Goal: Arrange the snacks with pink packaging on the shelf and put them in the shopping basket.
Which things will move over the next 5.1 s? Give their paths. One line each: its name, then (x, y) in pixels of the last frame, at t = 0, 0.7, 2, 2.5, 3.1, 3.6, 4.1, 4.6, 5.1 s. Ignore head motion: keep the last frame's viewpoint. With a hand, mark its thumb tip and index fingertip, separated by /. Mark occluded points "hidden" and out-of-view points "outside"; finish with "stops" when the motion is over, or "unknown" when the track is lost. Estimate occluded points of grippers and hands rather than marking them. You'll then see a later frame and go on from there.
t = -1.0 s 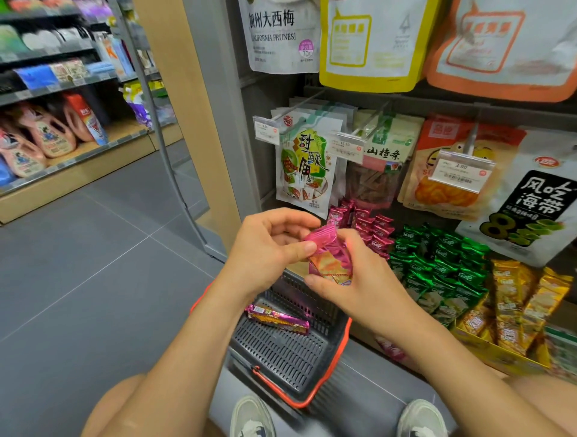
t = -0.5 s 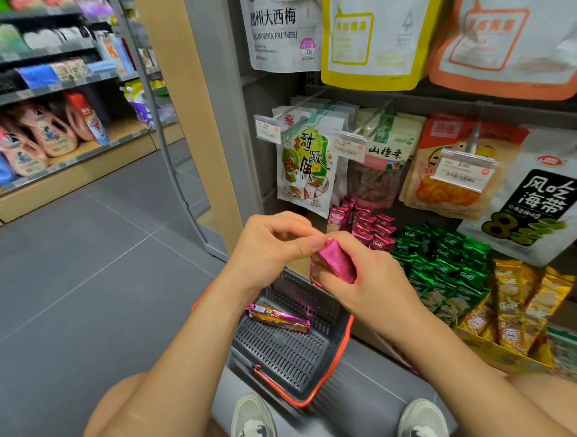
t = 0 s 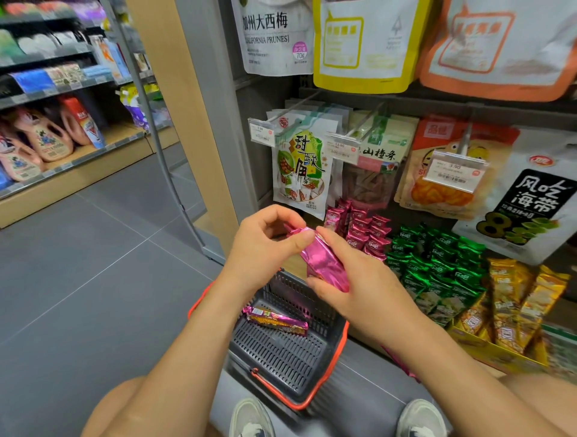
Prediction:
pink snack bar packet: (323, 259) (312, 257) (366, 257) (384, 260) (356, 254) (364, 215) (359, 190) (340, 212) (335, 219)
left hand: (313, 234)/(305, 227) (259, 217)/(261, 215) (350, 292)/(360, 260) (365, 287)/(372, 265) (326, 251)/(326, 232) (339, 234)/(351, 193) (329, 250)/(337, 213) (329, 262)/(340, 229) (333, 234)/(337, 226)
right hand: (304, 281)/(314, 222) (330, 274)/(325, 265) (387, 254)/(369, 228) (379, 270)/(378, 246) (350, 226)/(350, 224) (379, 188)/(380, 177) (377, 185)/(377, 166) (336, 200)/(342, 196) (327, 217)/(332, 214)

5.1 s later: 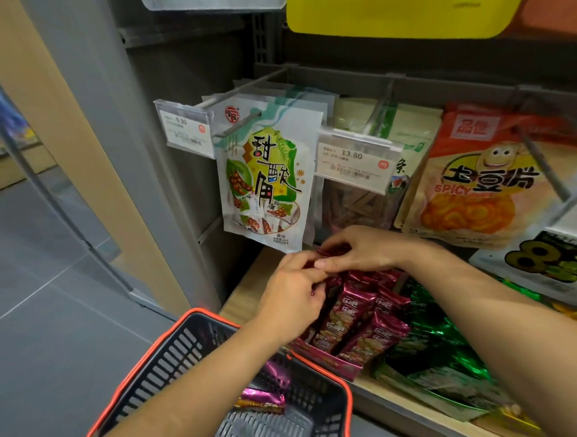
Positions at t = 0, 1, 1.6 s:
left hand: (319, 284)/(324, 271) (345, 288)/(333, 244) (326, 267)/(324, 241)
right hand: (311, 264)/(314, 251) (324, 254)/(331, 251) (342, 252)/(334, 242)

